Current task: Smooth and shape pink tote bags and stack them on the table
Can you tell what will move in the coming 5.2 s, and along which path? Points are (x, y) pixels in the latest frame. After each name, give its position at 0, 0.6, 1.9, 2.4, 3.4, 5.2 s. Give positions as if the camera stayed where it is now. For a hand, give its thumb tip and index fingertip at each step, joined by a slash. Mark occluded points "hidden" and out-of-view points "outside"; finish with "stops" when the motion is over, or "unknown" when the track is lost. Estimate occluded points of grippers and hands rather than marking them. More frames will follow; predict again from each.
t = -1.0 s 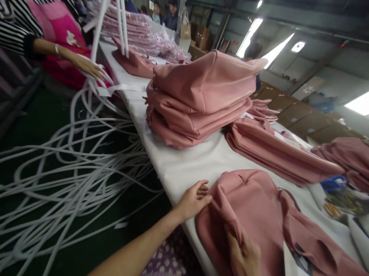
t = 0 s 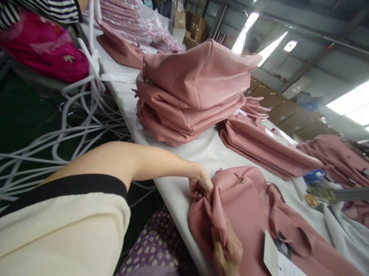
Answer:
pink tote bag with white tag: (266, 234) (268, 228) (262, 226) (264, 227) (275, 244) outside
left hand: (209, 203)/(210, 198) (193, 187)/(189, 189) (213, 182)/(201, 192) (197, 183)/(190, 184) (199, 173)/(201, 174) unknown
right hand: (217, 230)/(219, 212) (199, 228)/(208, 205) (208, 230)/(214, 211) (198, 227)/(209, 205) (193, 225)/(201, 202) outside

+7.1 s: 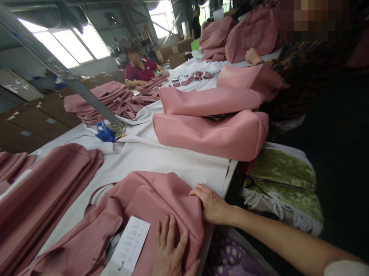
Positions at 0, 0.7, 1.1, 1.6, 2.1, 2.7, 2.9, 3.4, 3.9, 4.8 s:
pink tote bag with white tag: (121, 238) (123, 237) (117, 244) (116, 242) (117, 237) (117, 238) (115, 237) (117, 236) (113, 246) (114, 247)
left hand: (193, 252)/(188, 227) (194, 250)/(197, 226) (194, 250)/(192, 227) (194, 251)/(185, 228) (197, 252)/(190, 230) (198, 254)/(192, 233) (196, 253)/(192, 233) (193, 243)/(193, 218) (192, 243)/(189, 218) (195, 243)/(195, 218)
right hand: (200, 209)/(190, 201) (204, 196)/(197, 196) (207, 206)/(188, 204) (163, 171)/(171, 177) (162, 160)/(173, 171) (154, 174)/(159, 176) (153, 171)/(158, 174) (159, 156)/(164, 159) (185, 198)/(200, 195) (189, 185)/(202, 190)

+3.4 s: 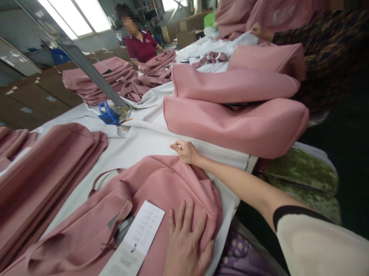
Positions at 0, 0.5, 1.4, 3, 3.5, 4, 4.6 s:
pink tote bag with white tag: (127, 230) (123, 241) (124, 241) (120, 257) (126, 243) (126, 248) (136, 268)
left hand: (205, 240)/(207, 215) (205, 240)/(204, 215) (208, 240)/(210, 215) (179, 271)/(182, 249) unknown
right hand: (171, 145)/(174, 149) (201, 194)/(215, 192) (204, 180)/(217, 186) (231, 194)/(223, 175) (220, 186)/(219, 190) (176, 259)/(162, 240) (186, 217)/(175, 204)

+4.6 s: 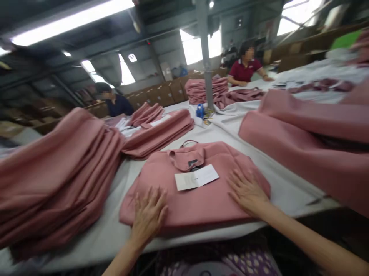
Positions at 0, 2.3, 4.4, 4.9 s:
pink tote bag with white tag: (195, 188) (185, 165) (210, 156) (206, 158)
left hand: (163, 207)/(165, 192) (159, 170)/(163, 158) unknown

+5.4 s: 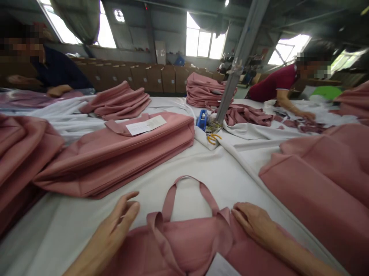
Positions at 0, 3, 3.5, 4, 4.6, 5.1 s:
pink tote bag with white tag: (199, 253) hidden hidden hidden outside outside

